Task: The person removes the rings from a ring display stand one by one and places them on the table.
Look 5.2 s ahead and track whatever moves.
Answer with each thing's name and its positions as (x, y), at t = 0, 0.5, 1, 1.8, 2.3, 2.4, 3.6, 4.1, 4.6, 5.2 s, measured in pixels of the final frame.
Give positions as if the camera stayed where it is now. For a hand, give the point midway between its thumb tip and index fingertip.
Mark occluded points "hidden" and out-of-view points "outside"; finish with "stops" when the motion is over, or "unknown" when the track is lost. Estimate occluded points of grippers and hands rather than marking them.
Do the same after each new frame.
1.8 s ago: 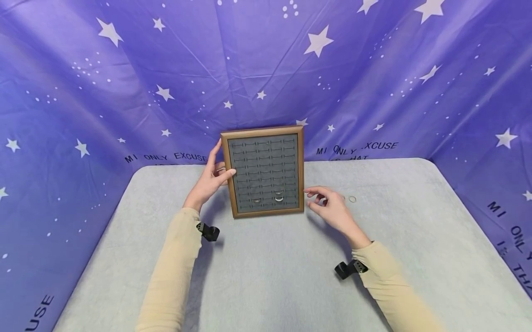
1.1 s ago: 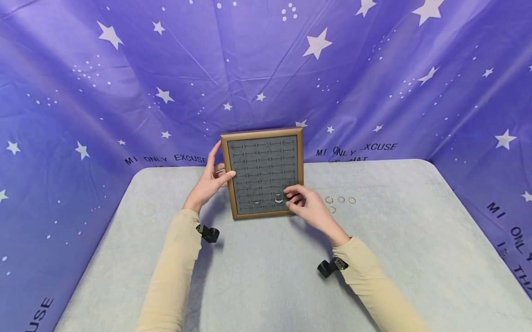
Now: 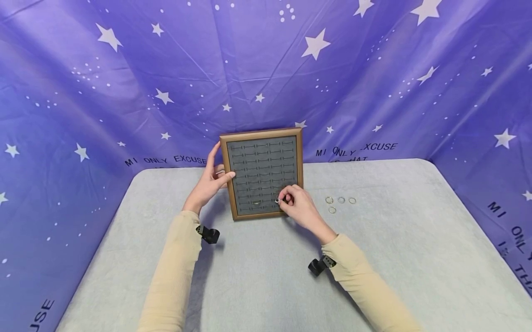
thin silver ring: (278, 196) (284, 204) (296, 210) (328, 210) (340, 211) stops
right hand: (285, 202) (290, 208) (302, 212) (334, 213) (346, 214) (348, 214) (346, 209) (313, 203) (290, 205) (283, 207)

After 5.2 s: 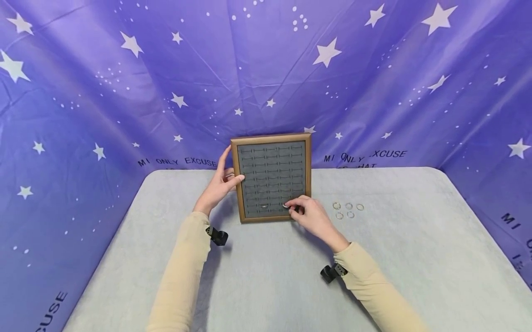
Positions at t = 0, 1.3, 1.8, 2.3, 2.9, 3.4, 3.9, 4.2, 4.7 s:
wide silver ring: (286, 206) (291, 209) (301, 211) (315, 210) (334, 213) (346, 213) (360, 215) stops
right hand: (291, 210) (297, 211) (306, 214) (320, 212) (339, 215) (353, 215) (366, 217) stops

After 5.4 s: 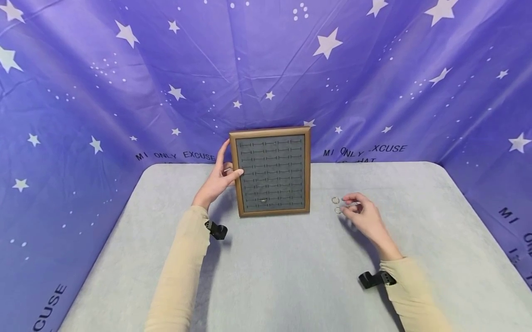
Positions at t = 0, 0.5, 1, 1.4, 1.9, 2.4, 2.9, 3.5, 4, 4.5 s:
gold ring: (263, 200) (263, 200) (263, 200) (263, 200) (264, 202) (267, 210) (279, 216) (296, 215) (312, 212) (332, 212)
right hand: (346, 206) (312, 205) (291, 205) (274, 204) (267, 208) (271, 211) (284, 219) (301, 217) (317, 215) (339, 217)

